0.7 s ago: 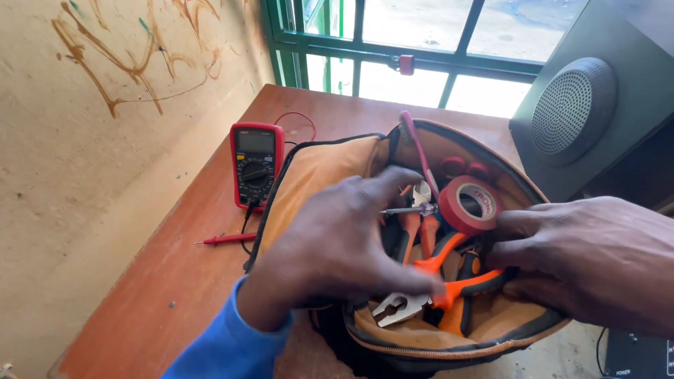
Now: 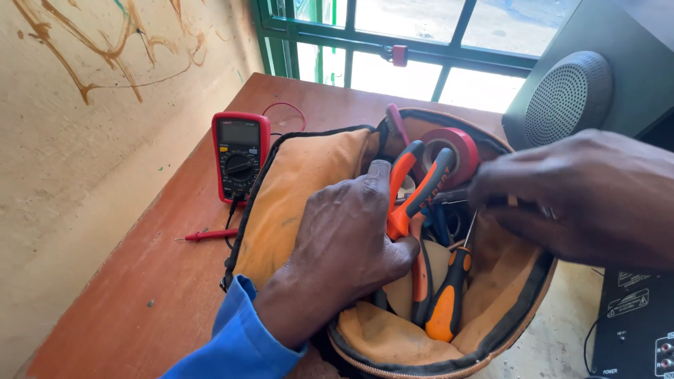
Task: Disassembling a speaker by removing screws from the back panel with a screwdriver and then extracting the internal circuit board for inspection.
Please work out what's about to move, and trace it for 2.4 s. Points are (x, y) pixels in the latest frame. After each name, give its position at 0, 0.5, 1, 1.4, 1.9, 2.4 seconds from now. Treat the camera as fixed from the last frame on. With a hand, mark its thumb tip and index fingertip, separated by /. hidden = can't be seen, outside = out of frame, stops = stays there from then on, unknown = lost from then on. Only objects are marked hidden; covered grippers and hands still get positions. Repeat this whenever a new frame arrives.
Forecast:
orange-handled combination pliers: (405, 208) (405, 211) (401, 235) (477, 237) stops
thin copper rod: hidden hidden (628, 209) outside outside outside
left hand: (412, 225)/(390, 201) (403, 241)/(395, 193) (414, 288)/(427, 190) outside unknown
right hand: (495, 223)/(472, 208) (464, 248)/(468, 255) outside unknown

